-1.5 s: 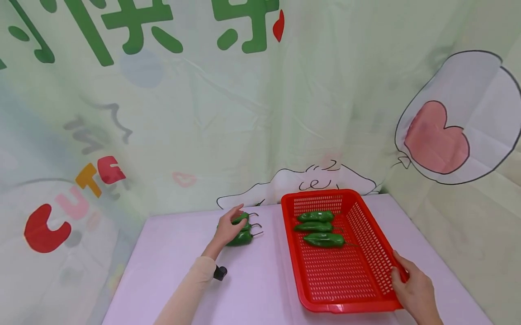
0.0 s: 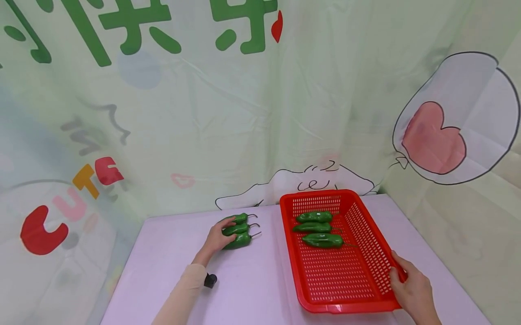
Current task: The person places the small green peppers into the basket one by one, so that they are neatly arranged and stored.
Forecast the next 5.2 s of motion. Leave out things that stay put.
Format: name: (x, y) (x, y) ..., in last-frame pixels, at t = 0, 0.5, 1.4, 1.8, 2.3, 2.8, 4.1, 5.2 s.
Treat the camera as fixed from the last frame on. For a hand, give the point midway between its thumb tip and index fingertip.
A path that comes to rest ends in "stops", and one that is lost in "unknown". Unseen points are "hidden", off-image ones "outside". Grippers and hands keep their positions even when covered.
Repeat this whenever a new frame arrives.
small green pepper: (237, 241) (237, 240) (237, 240) (237, 240) (242, 232) (251, 220) (307, 213) (347, 227)
left hand: (248, 226) (248, 226) (250, 238) (251, 239) (255, 230) (264, 217) (320, 211) (359, 225)

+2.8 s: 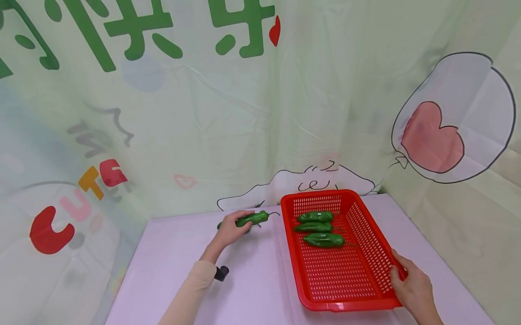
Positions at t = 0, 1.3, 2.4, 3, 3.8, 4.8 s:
small green pepper: (252, 219) (306, 211) (347, 226) (354, 237) (345, 248) (334, 253)
left hand: (265, 217) (320, 210) (359, 224) (367, 236) (357, 246) (344, 248)

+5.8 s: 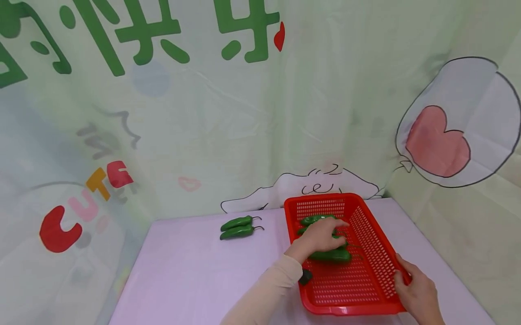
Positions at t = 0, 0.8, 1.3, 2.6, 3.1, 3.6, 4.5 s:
small green pepper: (237, 232) (237, 232) (237, 232) (243, 231) (242, 232) (244, 232) (260, 213)
left hand: (358, 232) (311, 206) (271, 207) (253, 221) (256, 230) (257, 230) (272, 212)

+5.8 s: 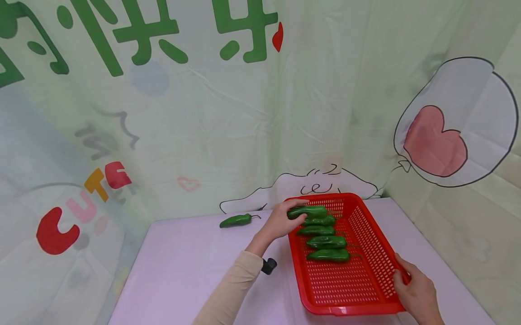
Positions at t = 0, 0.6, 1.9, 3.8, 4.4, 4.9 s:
small green pepper: (308, 212) (334, 218) (362, 248) hidden (337, 269) (337, 269)
left hand: (319, 209) (346, 215) (373, 245) unknown

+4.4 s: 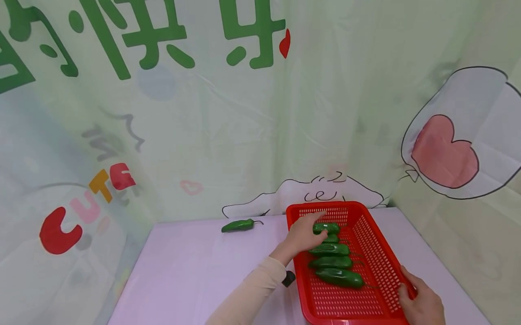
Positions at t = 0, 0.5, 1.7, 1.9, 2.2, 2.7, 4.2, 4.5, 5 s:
small green pepper: (239, 226) (239, 226) (239, 226) (239, 227) (241, 228) (251, 219) (287, 216) (300, 223) (318, 232)
left hand: (338, 221) (294, 213) (250, 225) (250, 226) (252, 226) (262, 218) (298, 215) (310, 222) (325, 231)

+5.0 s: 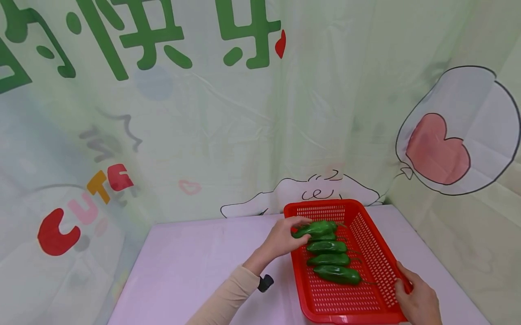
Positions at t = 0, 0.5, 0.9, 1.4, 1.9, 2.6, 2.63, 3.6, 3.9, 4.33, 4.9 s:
small green pepper: (315, 229) (328, 247) (331, 258) (337, 267) (342, 274) (354, 282) (354, 282) (354, 293) stops
left hand: (323, 229) (336, 245) (340, 256) (346, 265) (354, 273) (363, 279) (363, 280) (364, 289) (362, 290) (360, 292) (358, 293)

